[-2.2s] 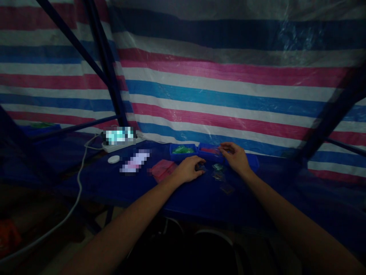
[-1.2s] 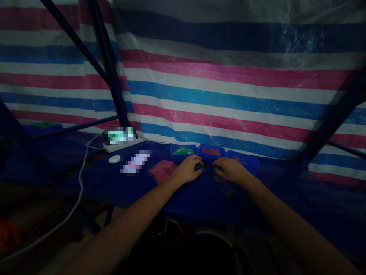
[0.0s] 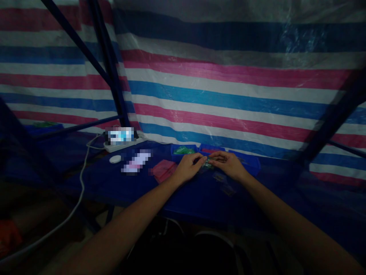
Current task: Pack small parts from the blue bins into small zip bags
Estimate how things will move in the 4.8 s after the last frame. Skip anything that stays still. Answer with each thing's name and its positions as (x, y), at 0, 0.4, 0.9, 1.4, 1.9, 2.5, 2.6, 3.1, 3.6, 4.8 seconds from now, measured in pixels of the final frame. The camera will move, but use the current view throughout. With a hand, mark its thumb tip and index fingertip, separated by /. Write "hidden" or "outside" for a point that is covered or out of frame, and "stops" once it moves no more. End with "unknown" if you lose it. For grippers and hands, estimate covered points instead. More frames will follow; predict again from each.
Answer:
small zip bag of green parts: (208, 163) (207, 160) (207, 160) (206, 158) (205, 158) (208, 156) (210, 155) (205, 157) (208, 157) (191, 151)
left hand: (207, 159)/(207, 163) (208, 160)/(207, 159) (208, 163)/(207, 156) (207, 162)/(206, 154) (207, 163)/(206, 154) (206, 159)/(205, 152) (206, 159)/(205, 153) (205, 160)/(205, 151) (207, 160)/(206, 156) (194, 158)/(193, 152)
right hand: (211, 162)/(210, 158) (211, 163)/(212, 156) (211, 162)/(212, 156) (211, 164)/(211, 157) (211, 163)/(211, 157) (212, 158)/(214, 155) (214, 156)/(215, 154) (211, 159)/(210, 153) (212, 158)/(212, 154) (207, 174)/(200, 173)

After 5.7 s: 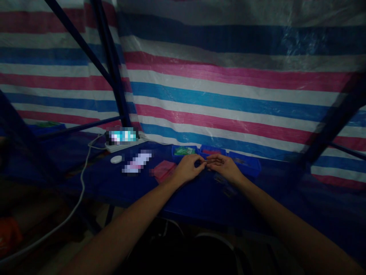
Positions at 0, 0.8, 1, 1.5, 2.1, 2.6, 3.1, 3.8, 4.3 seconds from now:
small clear zip bag of parts: (207, 163) (208, 163) (208, 162) (207, 163) (207, 163) (208, 163) (236, 151) (235, 153) hidden
left hand: (206, 163)/(206, 163) (206, 160)/(208, 162) (205, 160)/(207, 160) (207, 166)/(208, 166) (204, 165)/(207, 167) (208, 166)/(209, 166) (208, 174)/(207, 167) (201, 173)/(204, 172) (201, 176)/(204, 174)
right hand: (209, 167)/(208, 159) (210, 162)/(210, 158) (211, 161)/(211, 157) (210, 162)/(209, 159) (208, 163)/(208, 158) (210, 162)/(209, 158) (232, 149)/(230, 144) (229, 151)/(230, 152) (212, 175)/(205, 171)

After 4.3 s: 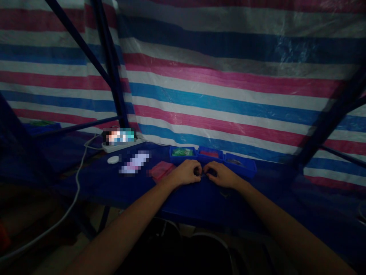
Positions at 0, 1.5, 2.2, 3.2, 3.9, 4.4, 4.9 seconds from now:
small clear zip bag of parts: (203, 173) (205, 161) (234, 154) hidden hidden hidden hidden
small clear zip bag of parts: hidden (195, 180) (197, 179) (207, 165) (205, 165) (205, 164) (202, 164)
left hand: (199, 177)/(201, 175) (206, 166)/(205, 159) (205, 178)/(202, 172) (206, 168)/(206, 165) (205, 168)/(206, 167) (204, 160)/(207, 157) (202, 161)/(203, 154)
right hand: (209, 176)/(203, 172) (208, 162)/(207, 160) (229, 153)/(227, 152) (209, 164)/(210, 161) (207, 165)/(207, 161) (211, 161)/(210, 159) (206, 165)/(206, 163)

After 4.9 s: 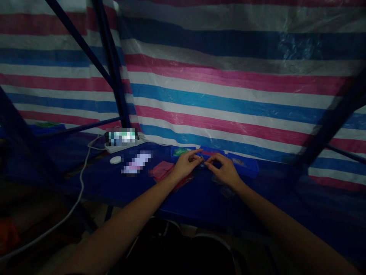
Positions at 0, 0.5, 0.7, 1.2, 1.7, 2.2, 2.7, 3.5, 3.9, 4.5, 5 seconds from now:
small clear zip bag of parts: (203, 164) (206, 162) (206, 163) (205, 162) (203, 163) (205, 164) (204, 165) (204, 165) (210, 158) (213, 152) (217, 156)
left hand: (203, 161)/(203, 153) (205, 164)/(204, 157) (206, 164)/(205, 161) (203, 158)/(207, 158) (204, 161)/(205, 160) (207, 167)/(204, 157) (205, 163)/(201, 153) (205, 164)/(202, 156) (207, 168)/(203, 163) (202, 173)/(203, 172) (204, 173)/(204, 173)
right hand: (207, 165)/(207, 163) (208, 162)/(208, 161) (210, 160)/(209, 160) (211, 160)/(209, 159) (210, 161)/(209, 160) (209, 164)/(208, 160) (206, 169)/(206, 163) (206, 168)/(207, 162) (210, 163)/(211, 158) (214, 157)/(218, 150) (217, 156)/(213, 154)

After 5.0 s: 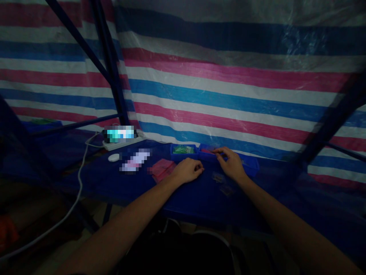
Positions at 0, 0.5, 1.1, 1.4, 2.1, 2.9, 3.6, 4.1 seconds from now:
small clear zip bag of parts: (217, 154) (236, 155) hidden hidden hidden hidden hidden hidden
small clear zip bag of parts: (227, 190) (227, 190) (205, 171) (205, 162) stops
left hand: (204, 170)/(204, 170) (213, 175)/(213, 170) (206, 174)/(207, 175) (205, 165)/(208, 162) (206, 164)/(208, 155) stops
right hand: (217, 154)/(214, 152) (232, 152)/(238, 155) (218, 158)/(217, 158) (214, 159)/(212, 157) (209, 163)/(209, 157) (209, 162)/(209, 157) (207, 164)/(206, 157) (208, 163)/(206, 159)

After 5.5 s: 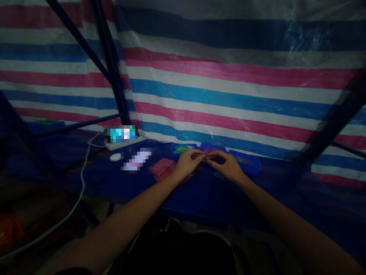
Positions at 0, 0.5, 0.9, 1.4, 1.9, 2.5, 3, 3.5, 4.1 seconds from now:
small clear zip bag of parts: (205, 159) (208, 157) (234, 153) hidden hidden hidden hidden hidden hidden
small clear zip bag of parts: (218, 174) (218, 174) (218, 174) (218, 174) (216, 177) (210, 179) (209, 181) (209, 180) (208, 163)
left hand: (205, 156)/(205, 156) (207, 162)/(205, 153) (205, 171)/(206, 165) (204, 170)/(205, 167) (204, 170)/(204, 168) (203, 169)/(205, 168) (206, 166)/(211, 164) (206, 164)/(210, 163) (209, 160)/(210, 154)
right hand: (210, 161)/(208, 156) (213, 158)/(208, 157) (228, 150)/(230, 153) (214, 172)/(218, 169) (213, 169)/(221, 170) (204, 185)/(204, 180) (209, 171)/(208, 170) (207, 179)/(207, 175) (211, 160)/(212, 156)

